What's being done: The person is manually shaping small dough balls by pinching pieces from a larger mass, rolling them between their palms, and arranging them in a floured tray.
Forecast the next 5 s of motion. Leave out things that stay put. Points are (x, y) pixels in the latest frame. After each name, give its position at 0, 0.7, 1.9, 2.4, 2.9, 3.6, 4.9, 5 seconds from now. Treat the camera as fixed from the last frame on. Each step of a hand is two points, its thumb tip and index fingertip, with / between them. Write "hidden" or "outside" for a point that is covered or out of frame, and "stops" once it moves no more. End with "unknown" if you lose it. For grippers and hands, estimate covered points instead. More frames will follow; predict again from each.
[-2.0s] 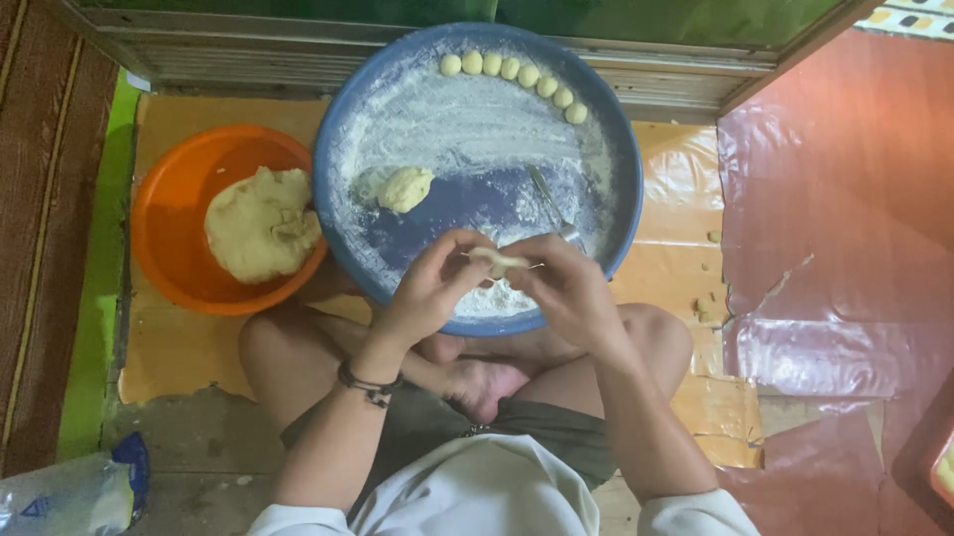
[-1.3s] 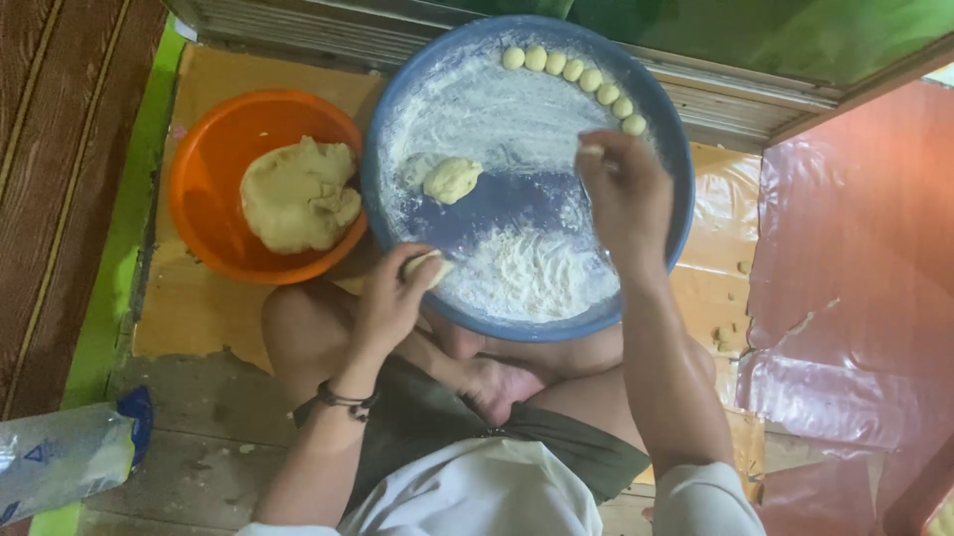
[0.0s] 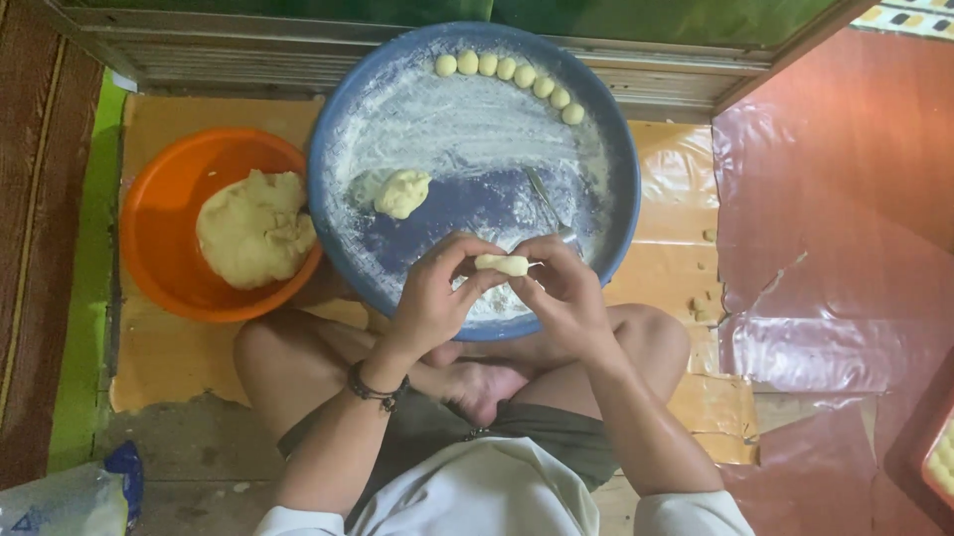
small dough piece: (502, 265) (502, 251) (510, 212) (510, 236) (510, 239) (506, 232) (496, 221) (502, 221)
left hand: (502, 272)/(503, 250) (505, 256)/(499, 252) (512, 243)/(502, 207) (500, 246)/(495, 217) (493, 245)/(489, 229) (496, 255)/(490, 248) (490, 240)/(482, 234) (494, 242)/(492, 235)
right hand: (515, 274)/(515, 257) (514, 268)/(517, 244) (507, 251)/(516, 222) (527, 243)/(524, 222) (532, 236)/(533, 226) (525, 232)/(525, 227) (512, 249)/(512, 237) (512, 248)/(513, 231)

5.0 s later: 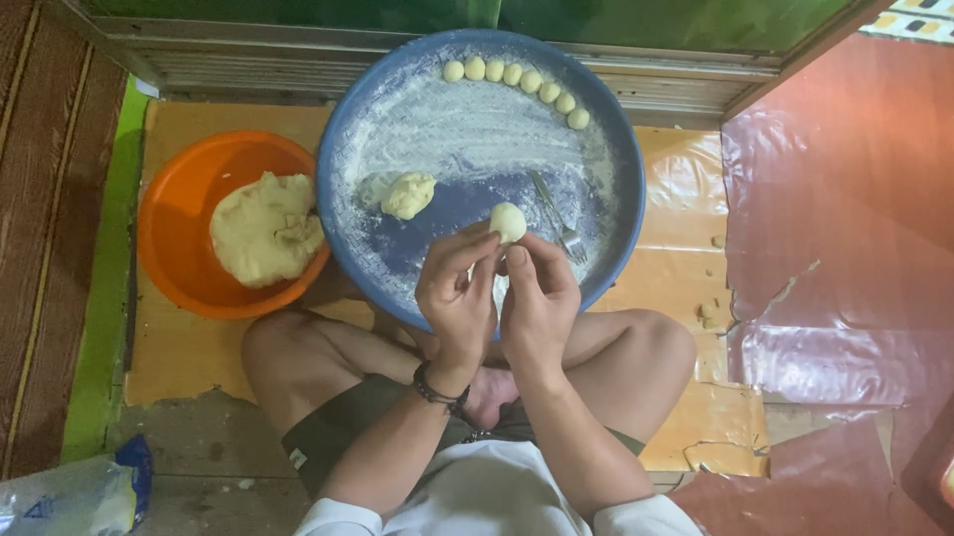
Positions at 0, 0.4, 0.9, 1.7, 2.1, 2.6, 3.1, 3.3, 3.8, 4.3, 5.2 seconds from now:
small dough piece: (507, 223) (517, 220) (497, 234) (489, 248) (480, 258) (482, 247) (487, 253) (482, 252) (485, 249) (474, 243) (499, 271)
left hand: (499, 244)/(496, 237) (527, 262)/(529, 239) (491, 255)/(488, 214) (486, 271)/(486, 228) (487, 275)/(479, 237) (480, 266)/(476, 233) (495, 276)/(489, 231) (489, 273)/(481, 232) (490, 264)/(486, 230) (466, 249)/(477, 209) (475, 253)/(505, 219)
right hand: (517, 251)/(518, 234) (530, 236)/(527, 228) (516, 255)/(523, 212) (515, 252)/(509, 235) (505, 262)/(510, 227) (514, 258)/(513, 237) (506, 262)/(508, 249) (509, 257)/(501, 250) (504, 260)/(510, 242) (547, 254)/(551, 225) (497, 282)/(504, 251)

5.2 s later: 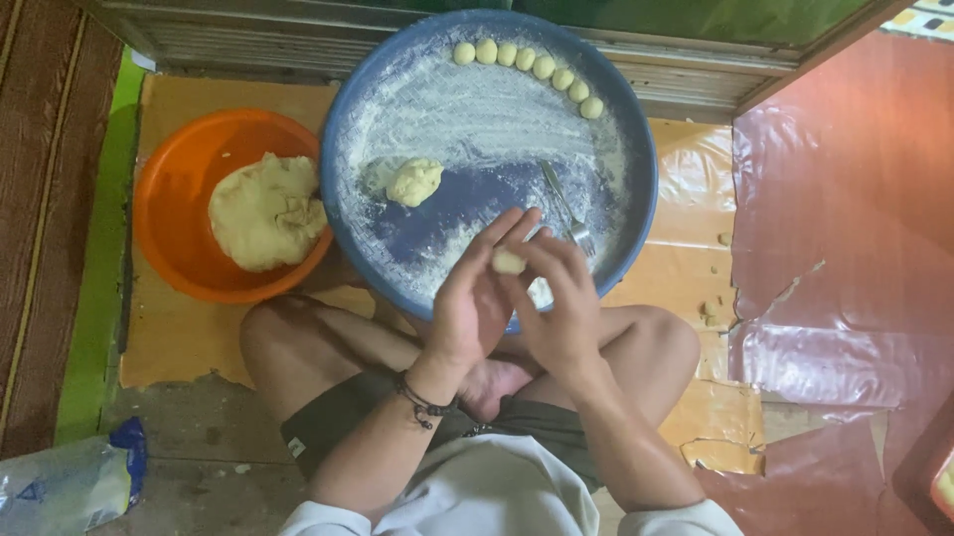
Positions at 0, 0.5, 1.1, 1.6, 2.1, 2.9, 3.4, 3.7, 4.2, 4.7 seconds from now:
small dough piece: (508, 261) hidden hidden hidden (442, 271) (492, 257) (409, 230) (415, 236) (481, 231) (499, 244)
left hand: (485, 242)/(516, 207) (470, 221)/(534, 188) (496, 252)/(542, 246) (509, 262)/(517, 270) (460, 287)/(456, 258) (500, 267)/(488, 235) (421, 247)/(407, 228) (422, 244)/(409, 226) (480, 237)/(476, 232) (488, 258)/(489, 258)
right hand: (505, 272)/(515, 240) (460, 303)/(449, 200) (444, 367)/(449, 277) (570, 207)/(583, 183) (563, 206)/(556, 205) (506, 277)/(503, 246) (571, 217)/(572, 207) (576, 197)/(582, 205) (478, 254)/(484, 213) (512, 246)/(514, 234)

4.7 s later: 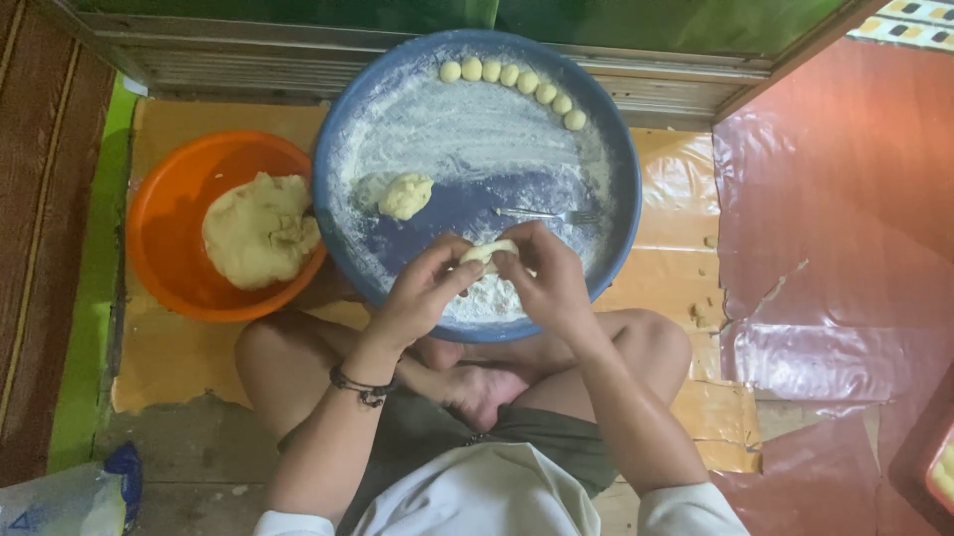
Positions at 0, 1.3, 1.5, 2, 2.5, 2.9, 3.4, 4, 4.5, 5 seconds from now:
small dough piece: (489, 253) (500, 261) (496, 266) (497, 254) (480, 275) (477, 276) (500, 252) (494, 269) stops
left hand: (479, 267)/(480, 267) (473, 242)/(478, 261) (474, 244)/(484, 264) (473, 251)/(479, 245) (483, 248)/(478, 254) (477, 227)/(481, 264) (489, 263)/(483, 242) (476, 269)/(479, 251) (484, 280)/(487, 253) (485, 287)/(496, 241)
right hand: (502, 254)/(504, 243) (527, 267)/(524, 251) (531, 268)/(512, 264) (521, 267)/(523, 248) (505, 273)/(489, 273) (500, 275)/(495, 258) (513, 268)/(518, 238) (518, 277)/(507, 249) (522, 263)/(518, 252) (517, 273)/(520, 255)

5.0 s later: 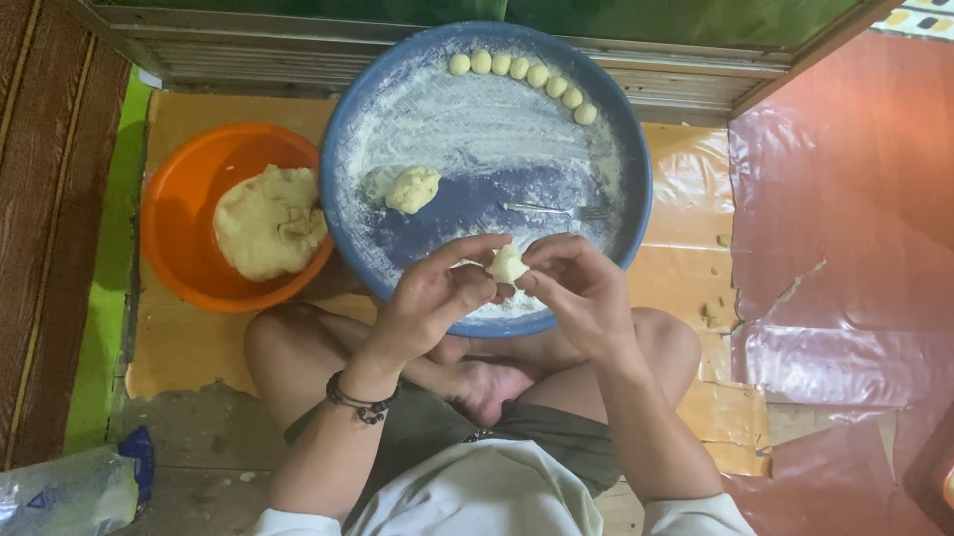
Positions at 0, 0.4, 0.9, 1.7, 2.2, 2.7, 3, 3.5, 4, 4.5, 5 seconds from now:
small dough piece: (507, 265) (503, 276) (506, 266) (509, 272) (507, 274) (501, 265) (506, 268) (510, 268) (500, 268) (500, 265) (478, 263)
left hand: (492, 288)/(503, 242) (486, 268)/(492, 258) (486, 261)/(492, 247) (495, 280)/(498, 257) (491, 281)/(492, 249) (478, 260)/(479, 233) (486, 272)/(489, 260) (490, 271)/(497, 252) (486, 256)/(488, 243) (501, 274)/(503, 267) (483, 237)/(499, 245)
right hand: (524, 275)/(527, 256) (521, 280)/(518, 258) (537, 258)/(530, 245) (530, 271)/(530, 260) (533, 269)/(529, 255) (526, 265)/(523, 253) (529, 265)/(523, 252) (533, 261)/(528, 251) (514, 283)/(517, 258) (510, 282)/(512, 239) (469, 300)/(455, 281)

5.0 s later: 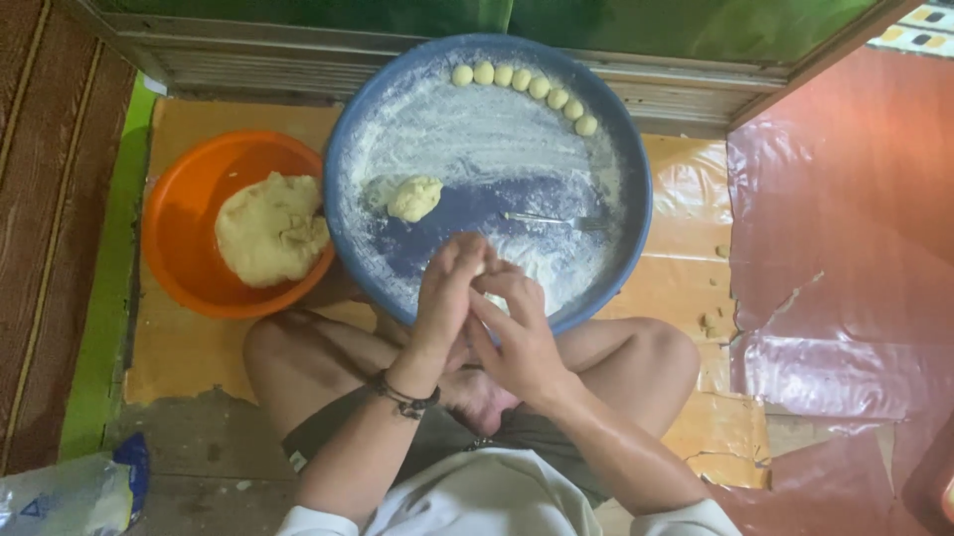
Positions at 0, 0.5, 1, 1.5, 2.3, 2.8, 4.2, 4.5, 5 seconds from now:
left hand: (485, 243)/(500, 251) (442, 303)/(481, 220) (361, 282)/(427, 218) (396, 282)/(473, 247) (390, 225)/(440, 189) (426, 330)/(445, 223) (410, 229)/(459, 193) (448, 240)/(507, 225) (447, 227)/(513, 210)
right hand: (470, 305)/(457, 286) (422, 406)/(426, 295) (405, 371)/(421, 246) (428, 337)/(438, 248) (426, 343)/(421, 240) (468, 272)/(491, 188) (468, 285)/(483, 203) (457, 283)/(474, 210) (459, 342)/(459, 259)

